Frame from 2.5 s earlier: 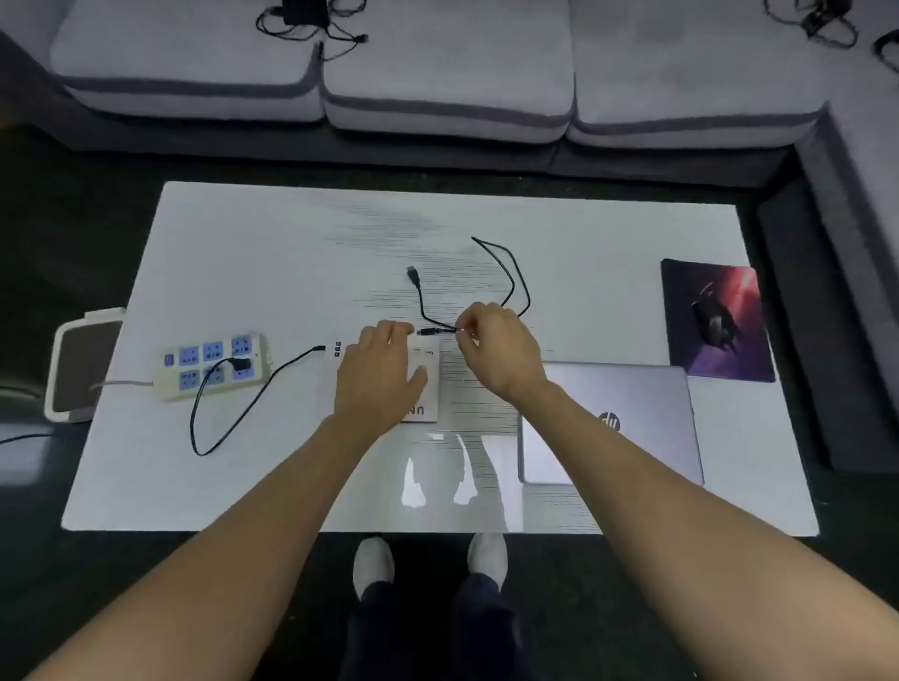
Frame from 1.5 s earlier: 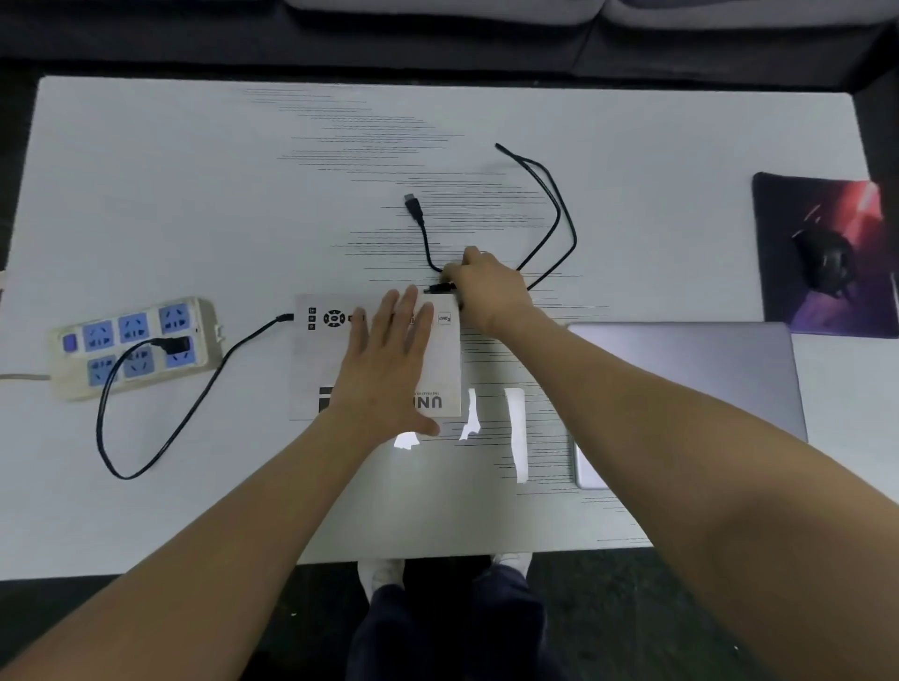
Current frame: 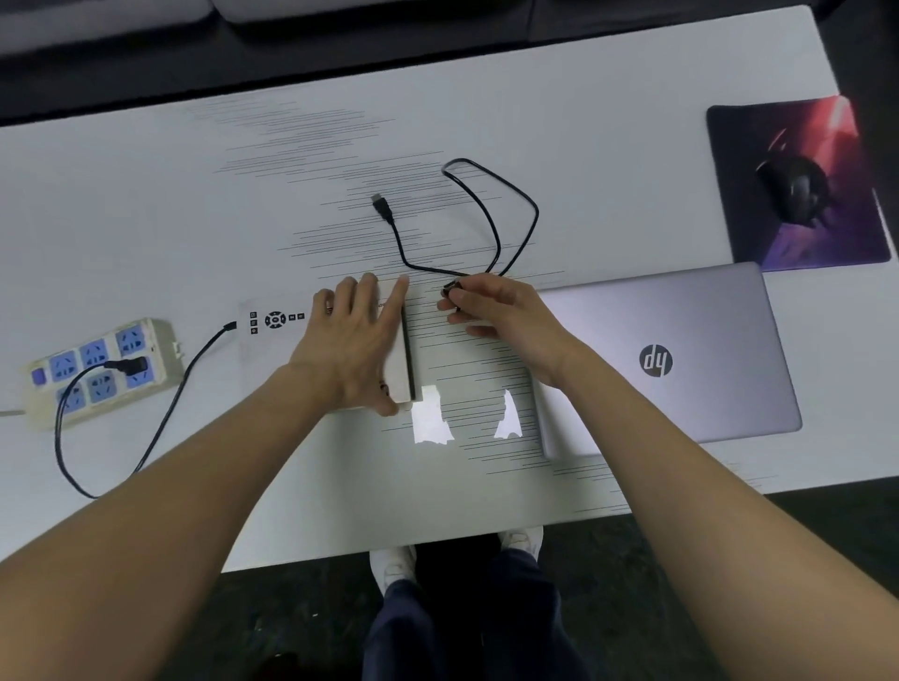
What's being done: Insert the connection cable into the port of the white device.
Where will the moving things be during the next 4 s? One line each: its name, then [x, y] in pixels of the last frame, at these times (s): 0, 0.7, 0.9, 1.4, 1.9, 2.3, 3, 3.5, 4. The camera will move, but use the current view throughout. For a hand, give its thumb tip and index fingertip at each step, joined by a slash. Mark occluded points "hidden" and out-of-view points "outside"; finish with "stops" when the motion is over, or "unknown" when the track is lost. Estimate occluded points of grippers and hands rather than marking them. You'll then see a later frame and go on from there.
black HDMI connection cable: [485, 171] [489, 195] stops
left hand: [397, 419]/[396, 279] [400, 419]/[396, 286] [399, 420]/[394, 287] [393, 418]/[390, 282] [389, 416]/[372, 281] [385, 418]/[372, 282] [403, 411]/[384, 284] stops
right hand: [457, 293]/[447, 295] [427, 331]/[423, 338] [430, 333]/[426, 339] [424, 324]/[419, 332] [411, 310]/[410, 323] [409, 325]/[407, 336] [414, 321]/[415, 333] [412, 323]/[417, 335] [405, 324]/[412, 335]

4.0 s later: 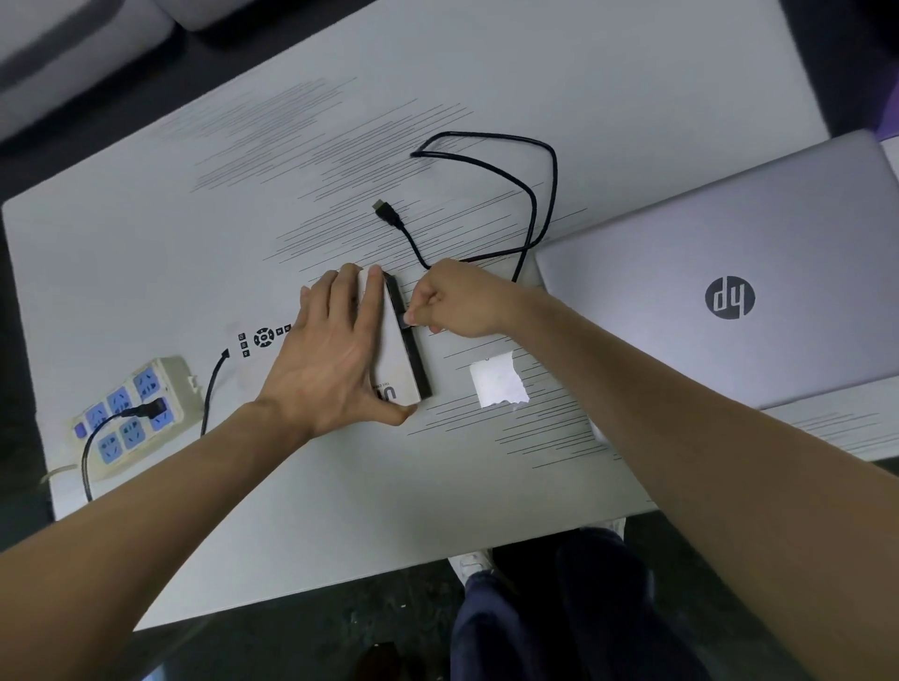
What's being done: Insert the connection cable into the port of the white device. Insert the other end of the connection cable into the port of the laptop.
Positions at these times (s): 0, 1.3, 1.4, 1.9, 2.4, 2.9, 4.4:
black HDMI connection cable: [461, 135] [445, 130] [441, 128] [406, 108] [493, 51] [537, 56] [877, 44]
left hand: [421, 414]/[368, 281] [418, 424]/[365, 275] [434, 400]/[370, 276] [494, 304]/[478, 284] [477, 276]/[476, 289] [512, 246]/[512, 267] outside/[819, 145]
right hand: [402, 315]/[415, 324] [414, 256]/[423, 253] [397, 225]/[404, 231] outside outside [728, 87]/[700, 114] outside

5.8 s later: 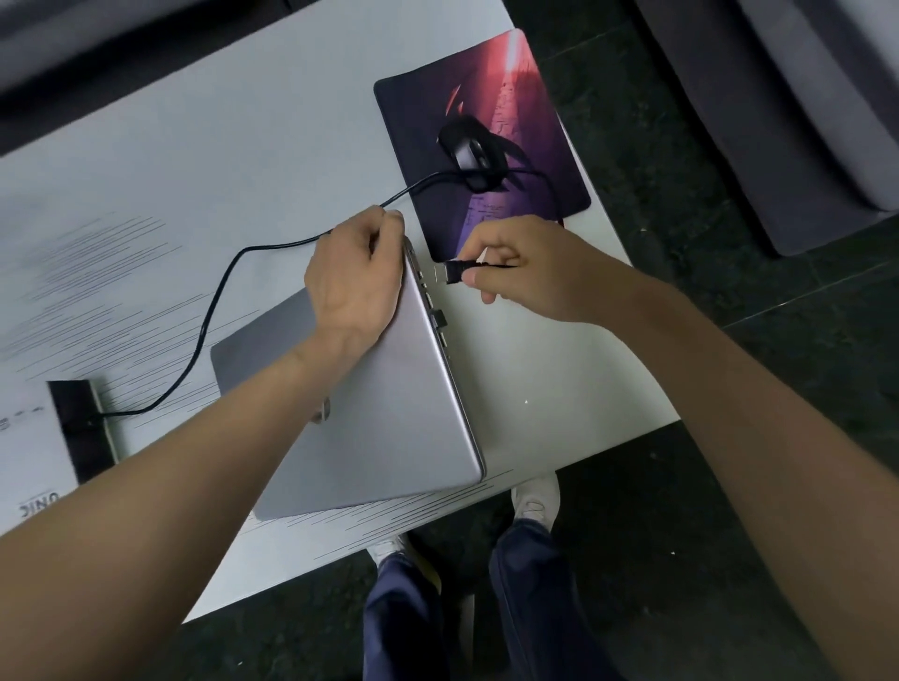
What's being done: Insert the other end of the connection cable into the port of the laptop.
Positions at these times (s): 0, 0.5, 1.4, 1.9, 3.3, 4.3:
black HDMI connection cable: [302, 243] [264, 245] [253, 259] [271, 265] [312, 229] [313, 230]
silver HP laptop: [337, 397] [315, 404] [310, 408] [325, 400] [340, 392] [341, 387]
left hand: [385, 217]/[374, 258] [349, 210]/[337, 250] [339, 210]/[330, 248] [361, 219]/[363, 253] [428, 249]/[409, 263] [451, 411]/[398, 277]
right hand: [470, 274]/[469, 278] [442, 297]/[431, 297] [423, 292]/[438, 307] [438, 280]/[456, 292] [471, 308]/[466, 298] [468, 308]/[475, 298]

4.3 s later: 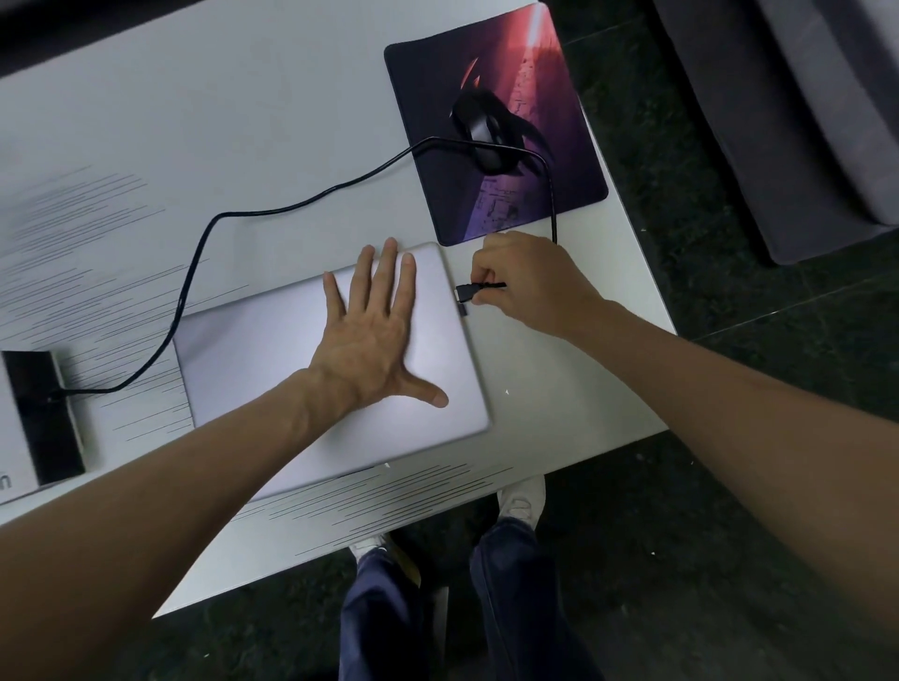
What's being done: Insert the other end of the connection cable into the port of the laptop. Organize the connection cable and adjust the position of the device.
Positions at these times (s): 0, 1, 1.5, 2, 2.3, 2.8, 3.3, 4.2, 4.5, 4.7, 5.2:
black HDMI connection cable: [312, 201] [309, 199] [299, 202] [244, 211] [239, 220] [201, 192] [250, 188] stops
left hand: [452, 405]/[401, 259] [358, 324]/[313, 275] [280, 299]/[248, 256] [158, 244]/[149, 228] [185, 275]/[191, 257] [209, 305]/[214, 308] [227, 307]/[210, 304] [243, 342]/[205, 315] [233, 367]/[198, 331] [119, 435]/[137, 428] outside
right hand: [474, 297]/[483, 286] [484, 289]/[475, 281] [465, 270]/[452, 248] [420, 172]/[404, 134] [414, 156]/[403, 137] [349, 144]/[338, 146] [437, 252]/[452, 250] [425, 323]/[466, 306] [422, 323]/[452, 298] [286, 370]/[301, 342] outside/[46, 443]

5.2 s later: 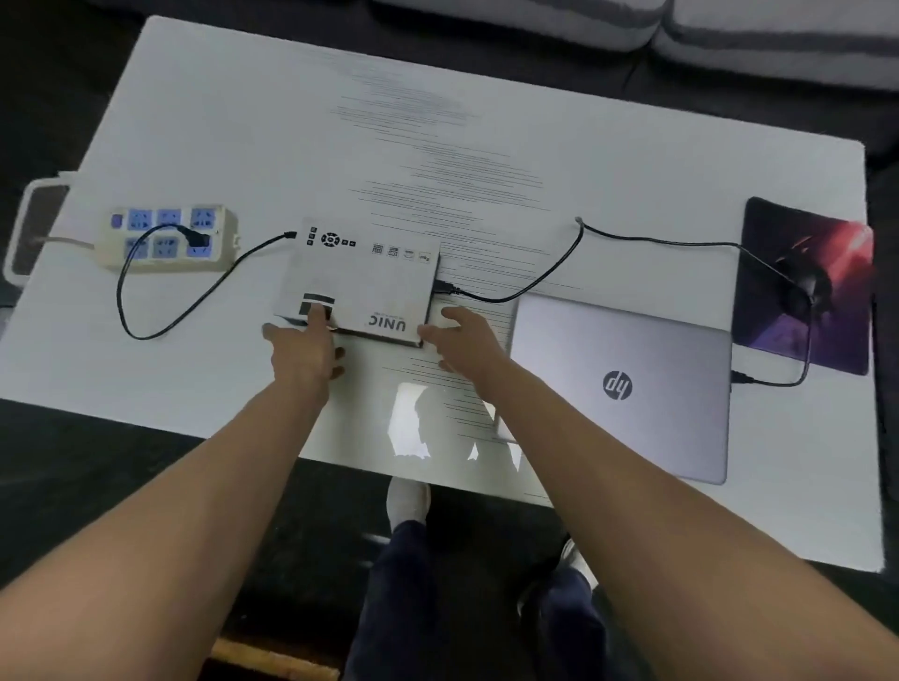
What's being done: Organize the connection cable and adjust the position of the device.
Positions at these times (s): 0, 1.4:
left hand: [318, 305]/[271, 326] [295, 278]/[271, 288]
right hand: [415, 328]/[437, 318] [403, 303]/[408, 288]

